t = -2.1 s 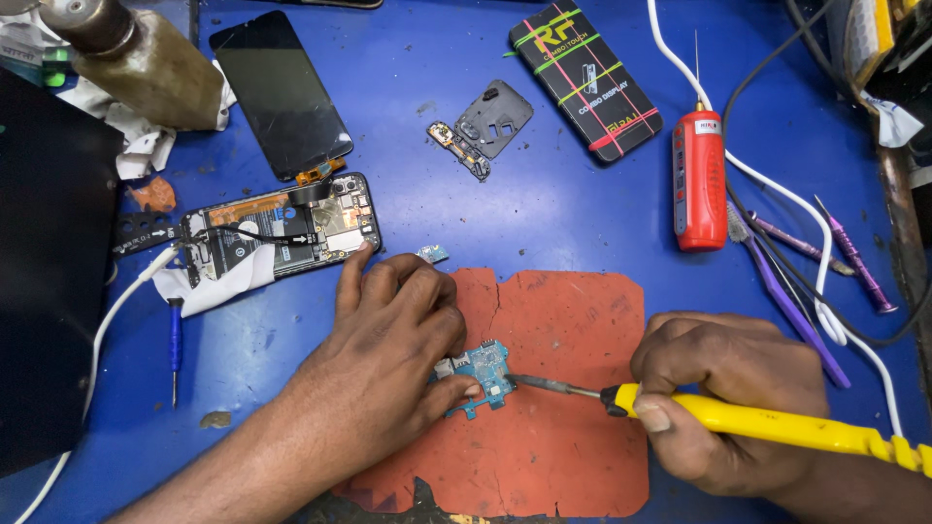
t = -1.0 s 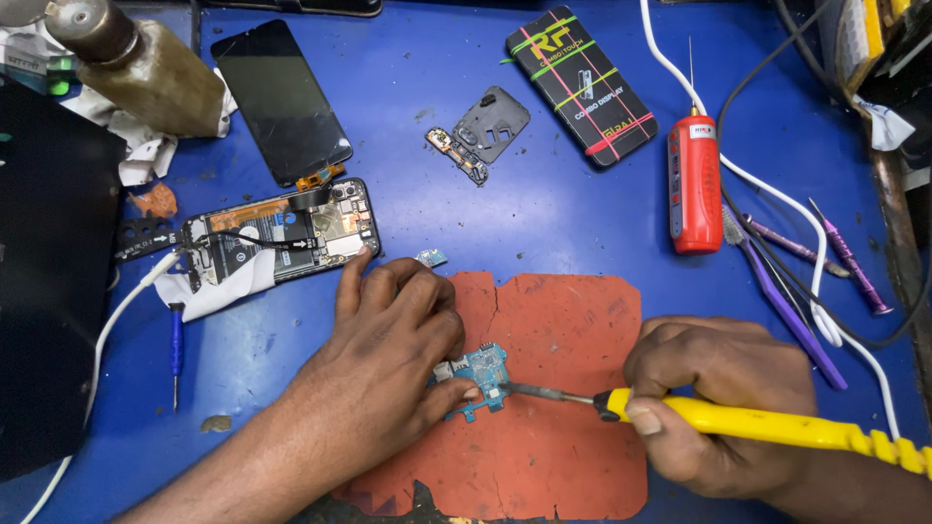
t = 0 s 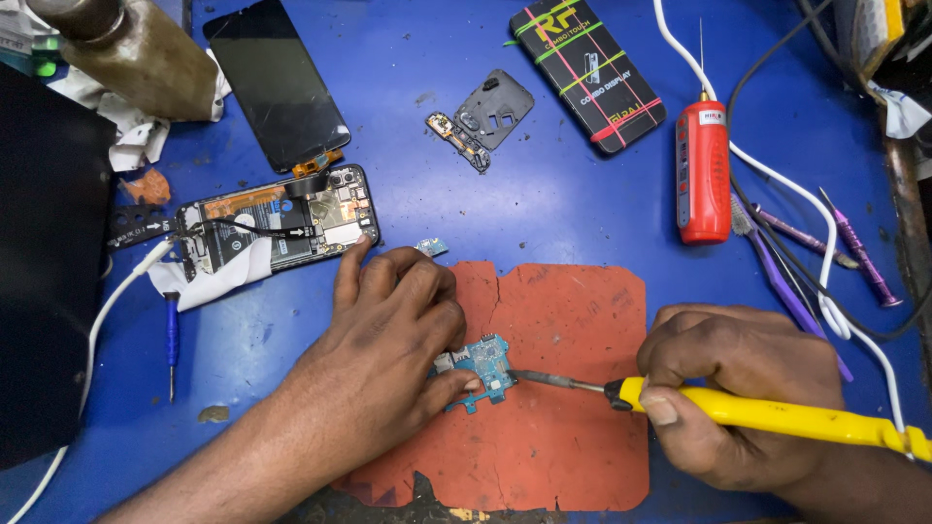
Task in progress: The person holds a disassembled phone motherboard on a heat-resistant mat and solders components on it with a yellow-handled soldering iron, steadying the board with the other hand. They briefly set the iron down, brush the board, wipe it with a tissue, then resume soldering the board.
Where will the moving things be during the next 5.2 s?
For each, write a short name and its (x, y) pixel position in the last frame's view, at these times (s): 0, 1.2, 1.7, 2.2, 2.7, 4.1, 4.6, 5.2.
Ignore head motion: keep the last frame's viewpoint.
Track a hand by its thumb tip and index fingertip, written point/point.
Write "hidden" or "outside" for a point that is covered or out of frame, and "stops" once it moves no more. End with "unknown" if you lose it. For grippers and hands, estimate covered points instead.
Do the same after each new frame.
right hand: (644, 389)/(663, 382) (640, 386)/(660, 383) (641, 383)/(660, 376) (642, 384)/(662, 381) (637, 384)/(657, 377) (641, 382)/(661, 375) (644, 380)/(662, 376) (664, 373)/(676, 366)

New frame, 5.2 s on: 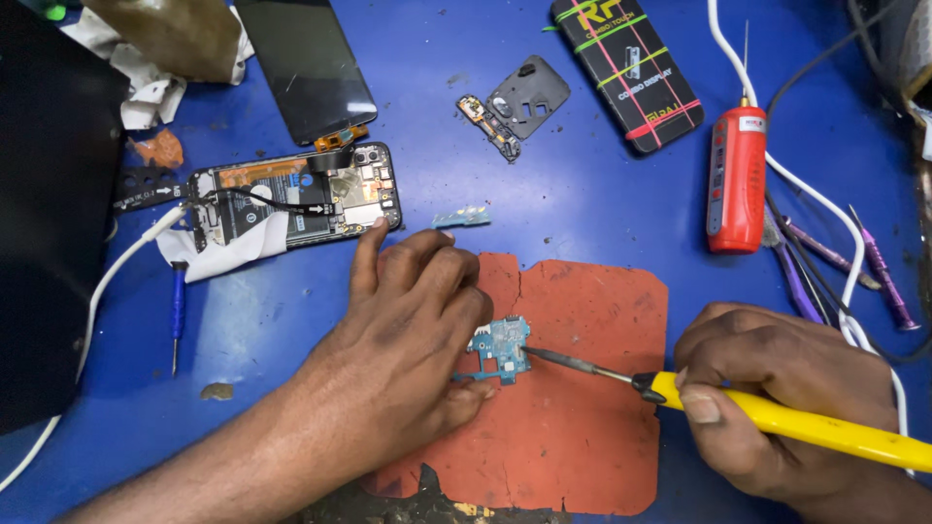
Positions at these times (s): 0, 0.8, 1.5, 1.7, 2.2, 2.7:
yellow-handled soldering iron: (747, 410) (750, 406) (748, 417) (747, 426) (752, 414) outside
blue phone motherboard: (492, 349) (492, 348) (488, 346) (486, 344) (479, 339) (485, 330)
left hand: (475, 396)/(471, 320) (484, 398)/(477, 315) (486, 395)/(479, 312) (478, 397)/(474, 314) (457, 320)/(460, 285) (477, 310)/(476, 282)
right hand: (679, 380)/(691, 374) (694, 374)/(703, 366) (684, 387)/(699, 386) (684, 400)/(698, 394) (704, 410)/(711, 398) outside

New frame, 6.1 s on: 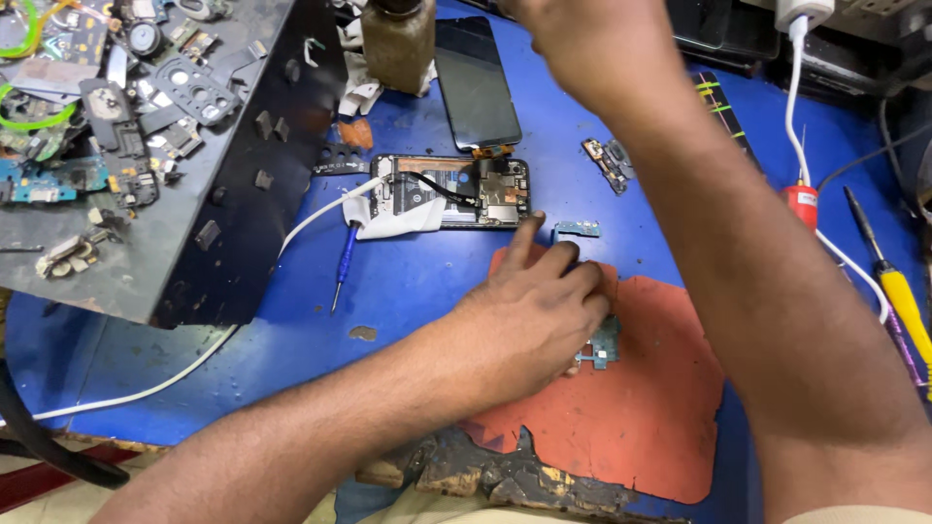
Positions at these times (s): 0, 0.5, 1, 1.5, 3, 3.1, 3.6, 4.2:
purple cleaning brush: hidden (671, 326) (650, 336) (646, 333) (648, 326) (626, 326) (638, 342) (633, 347)
blue phone motherboard: (594, 342) (582, 338) stops
left hand: (564, 366)/(588, 307) (543, 347)/(563, 305) (534, 357)/(555, 310) (539, 354)/(557, 311) (536, 354)/(553, 307) (532, 351)/(550, 307) (537, 356)/(557, 309) (540, 350)/(555, 310)

